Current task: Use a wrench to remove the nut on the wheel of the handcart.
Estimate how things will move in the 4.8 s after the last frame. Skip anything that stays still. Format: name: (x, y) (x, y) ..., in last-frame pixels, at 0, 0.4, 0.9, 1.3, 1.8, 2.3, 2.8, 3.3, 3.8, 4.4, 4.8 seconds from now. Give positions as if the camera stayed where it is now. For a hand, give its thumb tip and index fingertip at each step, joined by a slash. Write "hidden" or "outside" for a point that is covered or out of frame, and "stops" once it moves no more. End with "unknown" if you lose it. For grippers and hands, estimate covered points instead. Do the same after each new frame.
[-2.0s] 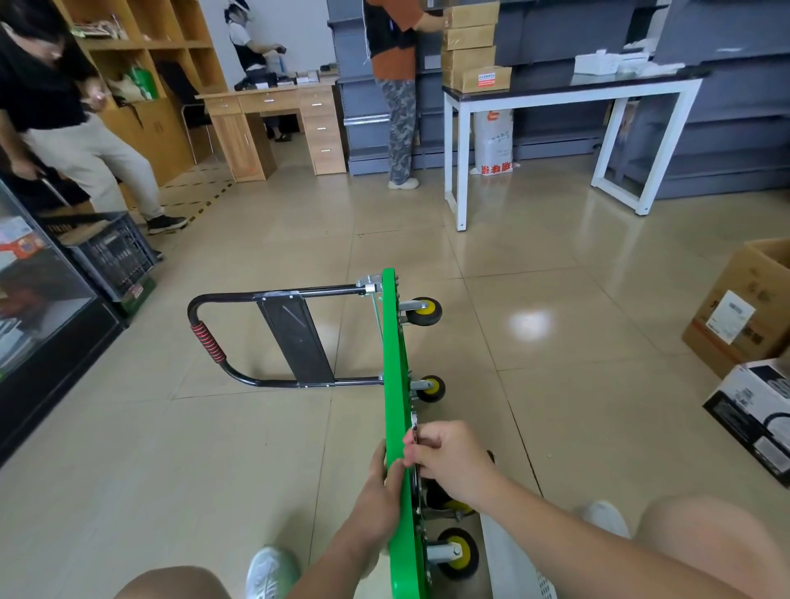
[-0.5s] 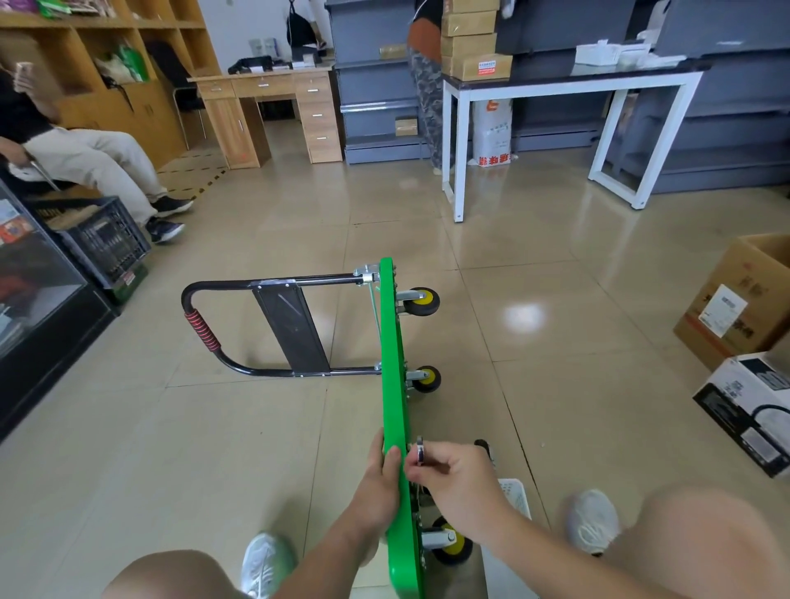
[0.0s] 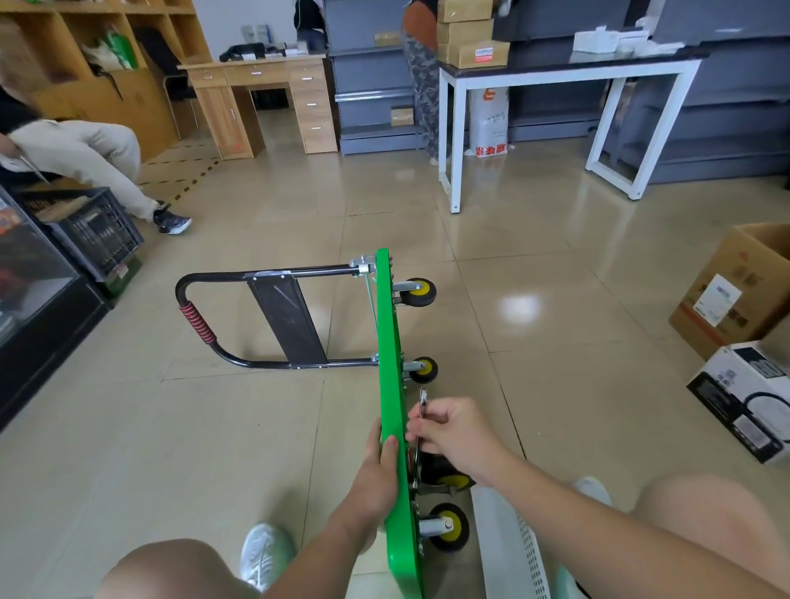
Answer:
silver open-end wrench: (418, 435) (411, 452) (424, 451) (435, 448) (452, 459) (471, 461) (486, 427) (436, 439) (414, 438) (403, 438) (413, 438)
right hand: (412, 423)/(407, 422) (396, 444)/(391, 447) (415, 444)/(411, 447) (434, 429)/(420, 435) (433, 424)/(431, 435) (451, 417)/(443, 433) (498, 403)/(488, 416) (436, 426)/(433, 424) (401, 417)/(404, 421) (384, 424)/(389, 426) (401, 423)/(398, 425)

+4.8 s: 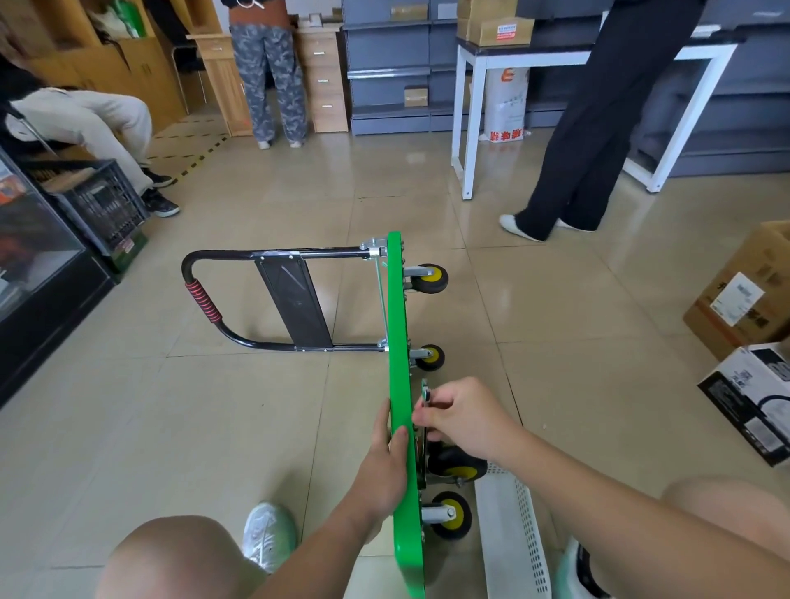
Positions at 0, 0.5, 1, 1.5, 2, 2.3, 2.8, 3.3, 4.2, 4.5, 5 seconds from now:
silver open-end wrench: (425, 429) (421, 428) (426, 423) (430, 421) (421, 429) (423, 439) (428, 510) (435, 542) (419, 433) (425, 435) (432, 512)
left hand: (399, 422)/(388, 391) (403, 425)/(400, 390) (404, 426)/(401, 391) (403, 428)/(401, 391) (406, 422)/(403, 391) (406, 424)/(403, 390) (401, 425)/(413, 400) (403, 427)/(404, 397) stops
right hand: (413, 412)/(409, 414) (408, 403)/(409, 407) (413, 404)/(416, 398) (421, 400)/(425, 395) (406, 425)/(401, 420) (408, 437)/(406, 441) (439, 514)/(411, 514) (443, 532)/(430, 542) (407, 418)/(401, 414) (413, 426)/(413, 406) (438, 510)/(415, 513)

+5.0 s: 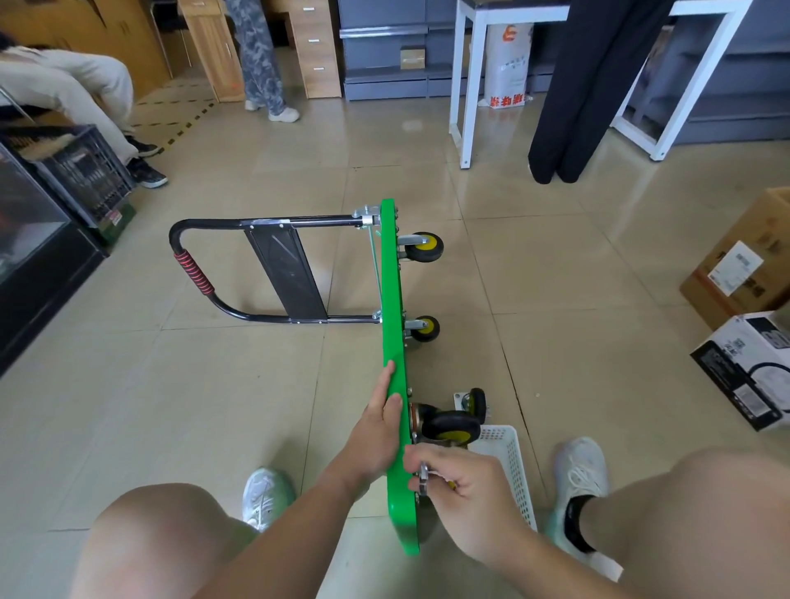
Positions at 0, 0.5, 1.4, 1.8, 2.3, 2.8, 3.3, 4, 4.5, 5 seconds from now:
silver open-end wrench: (422, 472) (434, 397) (430, 461) (434, 404) (414, 396) (432, 471) (432, 401) (429, 464) (448, 422) (411, 403)
right hand: (428, 470)/(405, 473) (431, 386)/(425, 374) (415, 471)/(403, 458) (429, 397)/(424, 387) (398, 381)/(392, 381) (431, 472)/(409, 470) (425, 391)/(421, 381) (432, 465)/(411, 468) (443, 415)/(437, 411) (397, 385)/(391, 379)

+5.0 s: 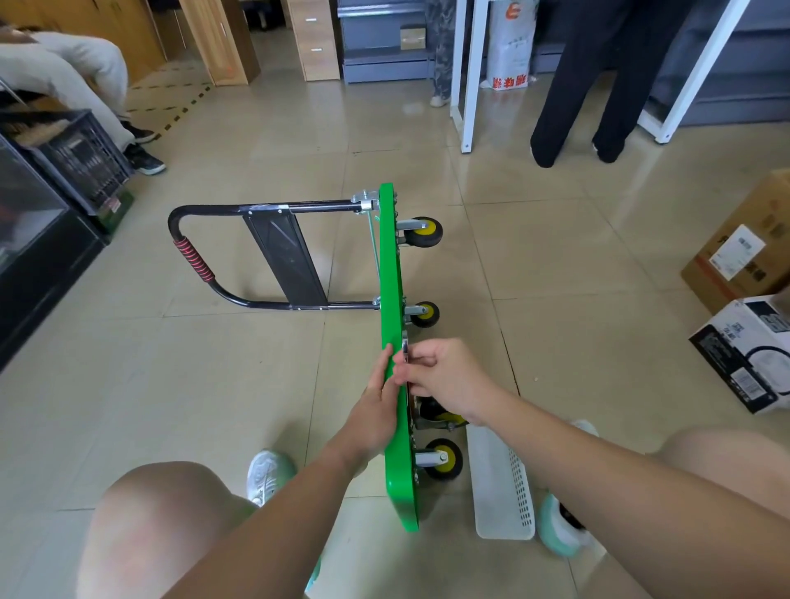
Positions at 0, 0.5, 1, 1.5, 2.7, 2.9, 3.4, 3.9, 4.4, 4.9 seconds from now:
silver open-end wrench: (409, 384) (430, 471) (431, 386) (413, 383) (415, 375) (409, 376) (433, 462) (437, 382) (413, 380) (436, 449)
left hand: (399, 363)/(391, 338) (393, 373)/(392, 342) (393, 372)/(392, 339) (398, 367)/(395, 338) (395, 371)/(392, 338) (396, 368)/(393, 336) (394, 374)/(391, 340) (392, 373)/(389, 340) (398, 375)/(405, 355) (393, 373)/(391, 339)
right hand: (395, 367)/(388, 361) (440, 466)/(416, 469) (429, 371)/(424, 364) (397, 370)/(391, 372) (405, 353)/(400, 351) (398, 354)/(392, 354) (441, 455)/(415, 452) (436, 365)/(431, 359) (403, 363)/(396, 365) (443, 445)/(415, 431)

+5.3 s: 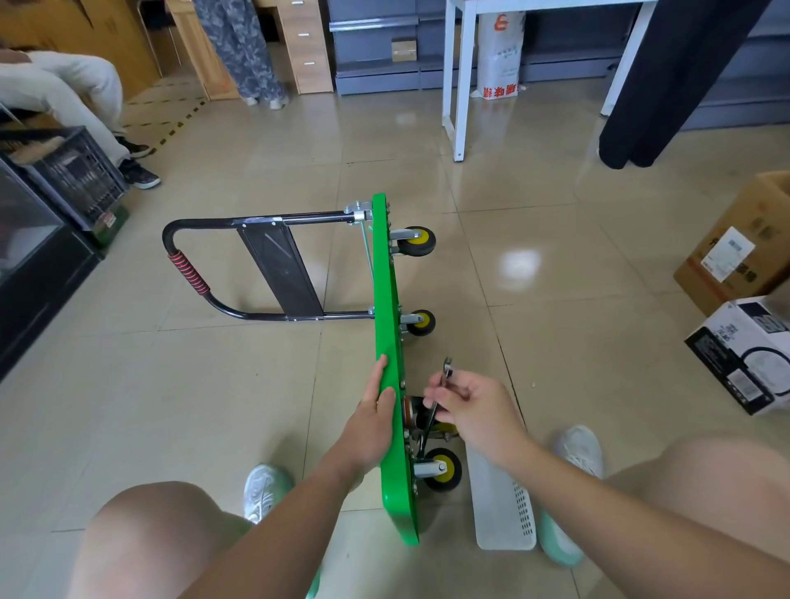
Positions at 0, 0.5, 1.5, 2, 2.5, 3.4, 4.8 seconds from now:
silver open-end wrench: (434, 408) (403, 390) (440, 418) (491, 401) (469, 444) (436, 499) (422, 482)
right hand: (431, 391)/(425, 388) (391, 373)/(383, 371) (438, 412)/(430, 410) (512, 366)/(514, 371) (470, 472)/(450, 460) (437, 494)/(423, 522) (405, 478)/(402, 480)

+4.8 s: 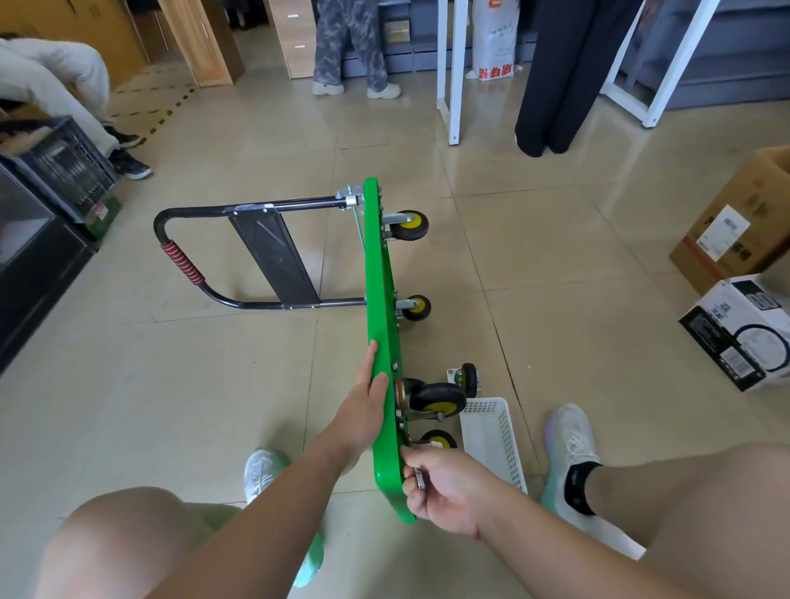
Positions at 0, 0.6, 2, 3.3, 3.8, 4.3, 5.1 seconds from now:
silver open-end wrench: (413, 459) (417, 460) (417, 465) (421, 466) (429, 468) (434, 473) (429, 480)
right hand: (397, 456)/(394, 458) (404, 462)/(388, 453) (415, 483)/(408, 439) (416, 480)/(410, 437) (431, 478)/(414, 469) (442, 485)/(427, 473) (421, 486)/(409, 480)

